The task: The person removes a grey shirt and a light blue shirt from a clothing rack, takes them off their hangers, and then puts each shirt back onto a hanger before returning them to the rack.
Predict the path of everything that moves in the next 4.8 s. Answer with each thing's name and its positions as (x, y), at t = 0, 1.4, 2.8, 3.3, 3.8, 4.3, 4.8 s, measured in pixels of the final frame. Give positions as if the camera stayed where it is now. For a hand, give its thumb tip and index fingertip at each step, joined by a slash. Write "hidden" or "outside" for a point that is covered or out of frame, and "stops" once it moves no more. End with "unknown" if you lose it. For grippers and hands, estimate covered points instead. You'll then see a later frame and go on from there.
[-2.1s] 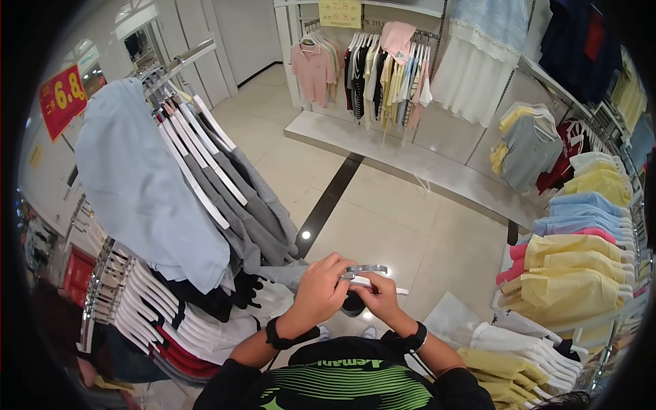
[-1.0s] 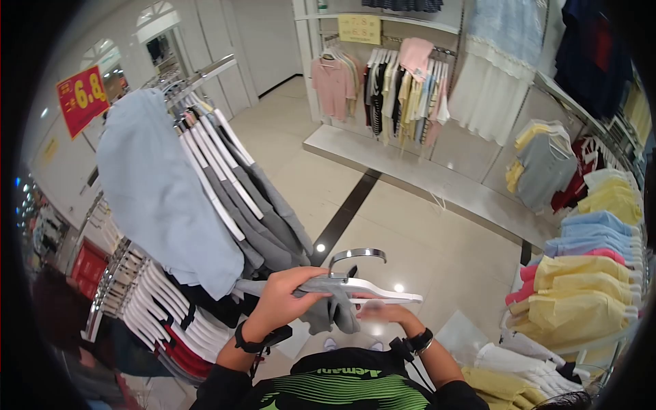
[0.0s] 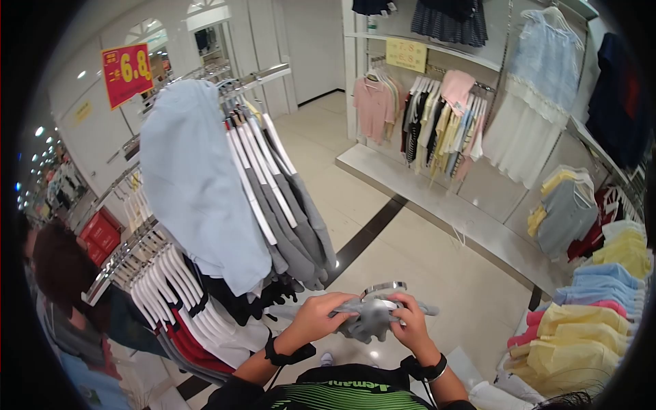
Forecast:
grey shirt: (371, 321) (374, 321) (375, 350) (392, 321) (383, 326) (347, 290) (370, 314)
white hanger: (377, 302) (367, 280) (412, 275) (467, 276) (499, 294) (450, 344) (419, 321)
left hand: (353, 314)/(355, 296) (321, 290)/(319, 288) (384, 325)/(394, 308) (385, 340)/(385, 315) (352, 297)/(356, 296) (356, 275)/(353, 271) (366, 291)/(363, 286)
right hand: (390, 318)/(389, 313) (447, 314)/(456, 315) (398, 296)/(394, 306) (452, 293)/(437, 305) (488, 309)/(475, 312) (462, 359)/(453, 359) (420, 332)/(422, 332)

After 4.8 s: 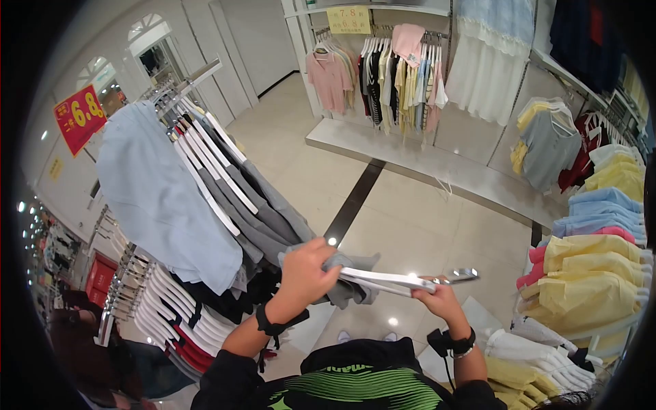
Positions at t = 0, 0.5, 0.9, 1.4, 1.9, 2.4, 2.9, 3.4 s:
grey shirt: (346, 285) (371, 306) (335, 293) (325, 283) (346, 290) (373, 293) (365, 297) (337, 287)
white hanger: (405, 282) (404, 277) (364, 259) (355, 251) (336, 251) (357, 275) (357, 277) (333, 253)
left hand: (337, 262)/(333, 257) (363, 285)/(366, 268) (342, 264)/(347, 249) (331, 260)/(326, 245) (313, 259)/(307, 246) (337, 284)/(331, 272) (319, 286)/(312, 274) (290, 282)/(279, 272)
right hand: (408, 293)/(411, 293) (403, 289)/(403, 282) (412, 294)/(416, 280) (369, 293)/(375, 273) (424, 283)/(429, 274) (396, 282)/(401, 270) (401, 281)/(405, 268) (392, 258)/(392, 237)

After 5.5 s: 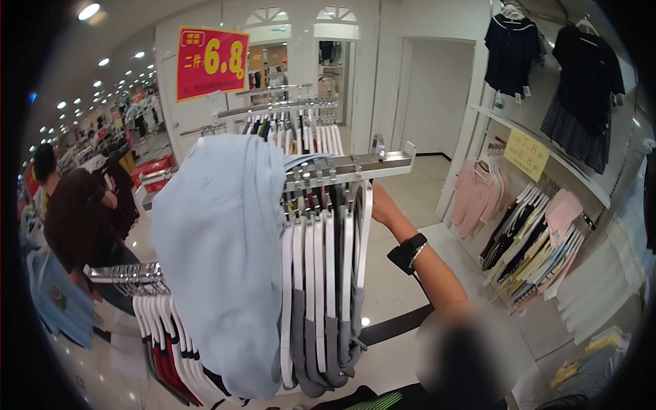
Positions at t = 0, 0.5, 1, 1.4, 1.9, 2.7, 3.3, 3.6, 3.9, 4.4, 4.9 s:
grey shirt: (358, 323) (374, 335) (369, 345) stops
white hanger: (366, 220) (368, 233) (362, 244) stops
light blue shirt: (223, 251) (223, 251) (223, 251) (243, 273) outside outside (272, 405) (273, 406) (280, 404) outside outside
white hanger: hidden hidden hidden hidden hidden hidden (287, 277) (287, 272) (291, 325) outside outside
left hand: outside/(278, 409) (265, 409)/(269, 403) (262, 397)/(268, 393) outside/(258, 409) outside outside/(266, 405) outside/(252, 397) outside/(255, 404) outside/(256, 400) outside/(280, 408) outside
right hand: (359, 191)/(352, 178) (372, 226)/(371, 207) (267, 286)/(282, 238) (227, 202)/(246, 170) unknown

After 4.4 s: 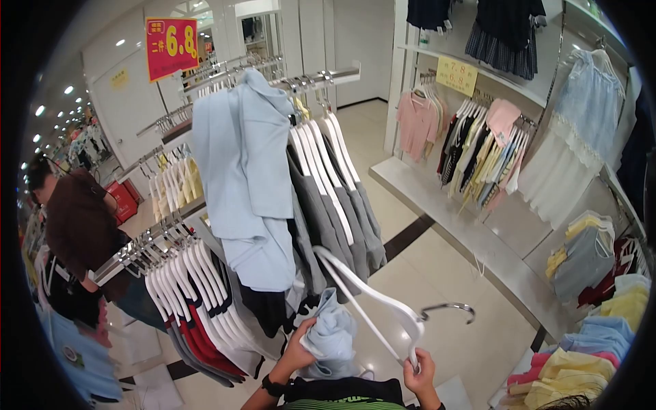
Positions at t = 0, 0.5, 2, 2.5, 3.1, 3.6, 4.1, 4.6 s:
light blue shirt: (331, 336) (370, 327) (395, 334) (404, 321) (423, 335) (383, 323) (406, 331) (394, 323)
white hanger: (395, 313) (455, 318) (445, 295) (446, 290) (493, 321) (474, 372) (448, 360) (445, 347)
left hand: (333, 350)/(320, 319) (366, 340)/(375, 311) (420, 314)/(444, 300) (429, 304)/(451, 292) (386, 304)/(390, 305) (408, 301)/(409, 298) (410, 307)/(412, 308) (437, 340)/(456, 324)
right hand: (405, 358)/(411, 350) (436, 346)/(434, 346) (431, 321)/(432, 316) (423, 318)/(425, 313) (479, 349)/(490, 334) (482, 385)/(483, 377) (455, 373)/(458, 362) (437, 352)/(434, 350)

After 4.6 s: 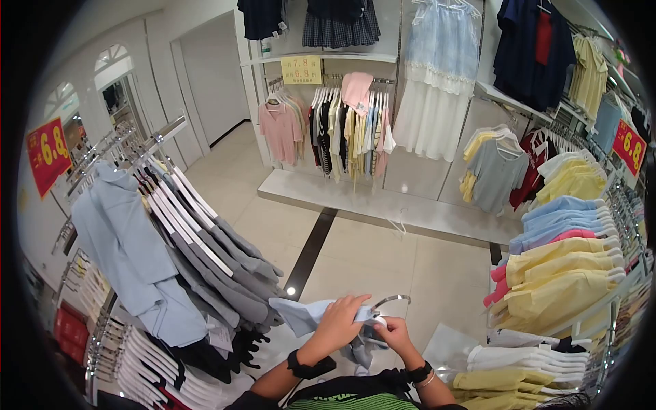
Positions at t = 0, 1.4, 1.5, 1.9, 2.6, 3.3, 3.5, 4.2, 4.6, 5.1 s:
light blue shirt: (323, 320) (322, 318) (323, 320) (330, 327) (336, 345) (324, 342) (317, 346) (360, 291) (257, 218) (247, 235)
white hanger: (375, 320) (342, 289) (340, 293) (356, 313) (356, 321) (317, 330) (311, 329) (344, 240) (230, 168) (194, 175)
left hand: (360, 318)/(369, 296) (284, 293)/(274, 286) (281, 296)/(271, 290) (304, 325)/(298, 315) (279, 344)/(271, 331) (263, 346)/(266, 338) (265, 343)/(265, 338) (262, 370)/(264, 364) (257, 389)/(255, 382) (243, 399)/(243, 396)
right hand: (371, 327)/(370, 327) (395, 362)/(394, 353) (408, 346)/(408, 339) (365, 336)/(362, 331) (380, 326)/(382, 315) (378, 320)/(377, 303) (371, 322)/(374, 318) (368, 260)/(371, 261) (252, 195)/(256, 192) (215, 205)/(218, 200)

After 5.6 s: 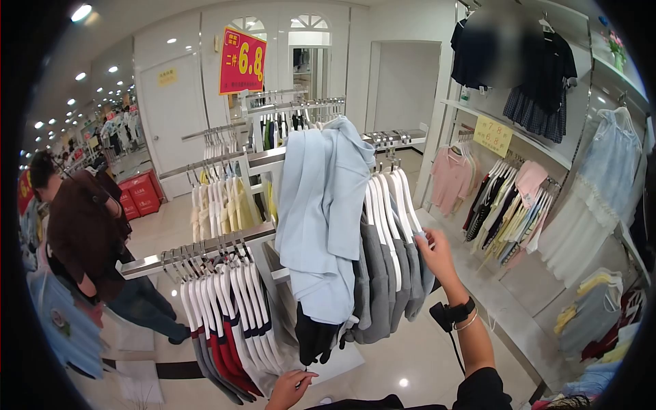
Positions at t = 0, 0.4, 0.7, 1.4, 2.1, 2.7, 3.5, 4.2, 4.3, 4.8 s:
light blue shirt: (322, 215) (322, 215) (327, 202) (386, 97) (408, 368) (415, 352) (394, 353) (392, 373) (389, 377) (380, 377)
left hand: (310, 379)/(314, 375) (300, 376)/(305, 372) (291, 373)/(296, 370) (307, 380)/(314, 377) (400, 382)/(405, 355) (387, 337)/(397, 327) (403, 340)/(403, 334) (386, 391)/(391, 364) (387, 389)/(394, 367) (332, 363)/(335, 359)
right hand: (416, 240)/(418, 234) (335, 180)/(368, 141) (345, 134)/(348, 115) (455, 32)/(457, 17) (425, 358)/(433, 340) (450, 362)/(457, 355) (422, 380)/(424, 373) (389, 379)/(383, 370) (386, 384)/(376, 374) (435, 356)/(431, 345)

